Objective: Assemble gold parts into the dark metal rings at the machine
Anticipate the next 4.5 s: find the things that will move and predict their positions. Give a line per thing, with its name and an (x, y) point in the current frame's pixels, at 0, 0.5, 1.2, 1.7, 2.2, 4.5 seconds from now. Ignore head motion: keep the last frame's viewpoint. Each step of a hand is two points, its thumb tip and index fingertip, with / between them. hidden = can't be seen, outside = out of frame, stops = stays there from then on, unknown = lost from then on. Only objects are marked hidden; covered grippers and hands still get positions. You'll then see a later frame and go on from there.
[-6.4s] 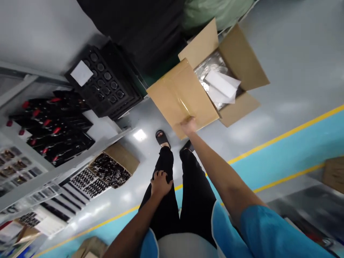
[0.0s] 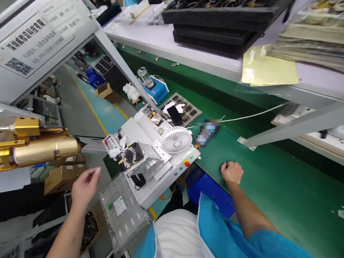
metal tweezers: hidden hidden (133, 133) (112, 216) (130, 237) (71, 177)
left hand: (99, 170)/(100, 171) (153, 133)/(157, 132) (126, 141)/(126, 142) (116, 228)/(120, 225) outside (34, 235)/(38, 234)
right hand: (225, 163)/(228, 166) (228, 166)/(231, 170) (227, 164)/(231, 168) (227, 162)/(230, 163) (168, 229)/(170, 218) (67, 179)/(73, 179)

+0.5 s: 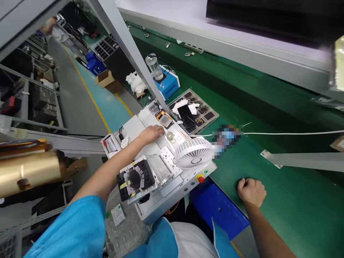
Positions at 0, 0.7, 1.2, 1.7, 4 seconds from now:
metal tweezers: hidden (137, 136) (110, 234) outside (68, 171)
left hand: (160, 136)/(164, 134) (128, 145)/(128, 146) (114, 252)/(119, 242) outside (30, 226)/(35, 225)
right hand: (242, 179)/(245, 183) (242, 177)/(245, 181) (243, 175)/(245, 176) outside/(177, 240) (64, 172)/(70, 173)

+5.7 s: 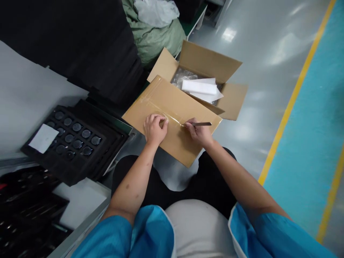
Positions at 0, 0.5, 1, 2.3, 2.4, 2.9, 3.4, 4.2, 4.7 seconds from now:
metal tweezers: (197, 124) (215, 134) (239, 152) (253, 144) (260, 142) (217, 121) (196, 113) (198, 114) (199, 114)
left hand: (166, 121)/(164, 121) (166, 120)/(163, 120) (164, 119)/(162, 120) (170, 122)/(168, 120) (186, 134)/(184, 130) (202, 150)/(195, 138) (200, 144)/(197, 140) (201, 143)/(200, 138) (203, 141)/(195, 136)
right hand: (186, 123)/(184, 126) (201, 134)/(198, 135) (225, 148)/(219, 148) (240, 137)/(234, 136) (247, 134)/(239, 133) (214, 117)/(207, 113) (195, 110)/(190, 107) stops

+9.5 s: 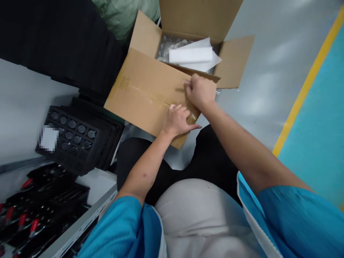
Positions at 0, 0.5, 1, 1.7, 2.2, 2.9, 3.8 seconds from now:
taped cardboard box: (159, 96) (154, 100) (153, 97) (161, 105) (160, 115) (167, 115) (165, 116)
metal tweezers: (199, 86) (196, 90) (196, 86) (198, 90) (195, 91) (150, 72) (152, 72)
left hand: (204, 128)/(187, 121) (200, 123)/(187, 122) (194, 122)/(186, 123) (178, 109)/(162, 109) (165, 119)/(152, 123) (148, 105)/(139, 111) (150, 100)/(150, 107)
right hand: (188, 78)/(191, 83) (186, 84)/(188, 86) (186, 83)/(188, 86) (186, 85)/(189, 90) (182, 89)/(186, 92) (138, 76)/(143, 76) (146, 73)/(149, 77)

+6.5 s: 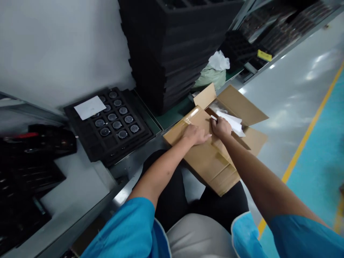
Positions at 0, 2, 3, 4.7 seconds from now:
taped cardboard box: (207, 150) (202, 153) (203, 148) (199, 145)
metal tweezers: (218, 122) hidden (277, 178) (246, 140)
left hand: (211, 135)/(200, 135) (176, 160)/(176, 157) (219, 150)/(220, 148) (193, 155)/(188, 140)

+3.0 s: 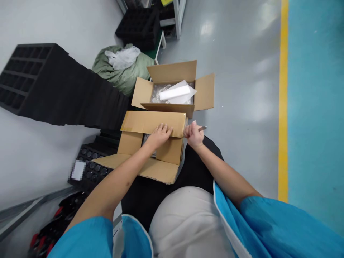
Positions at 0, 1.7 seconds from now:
metal tweezers: (197, 130) (192, 101)
left hand: (164, 135)/(171, 129) (153, 152)/(143, 144)
right hand: (197, 120)/(193, 136) (180, 101)/(189, 99)

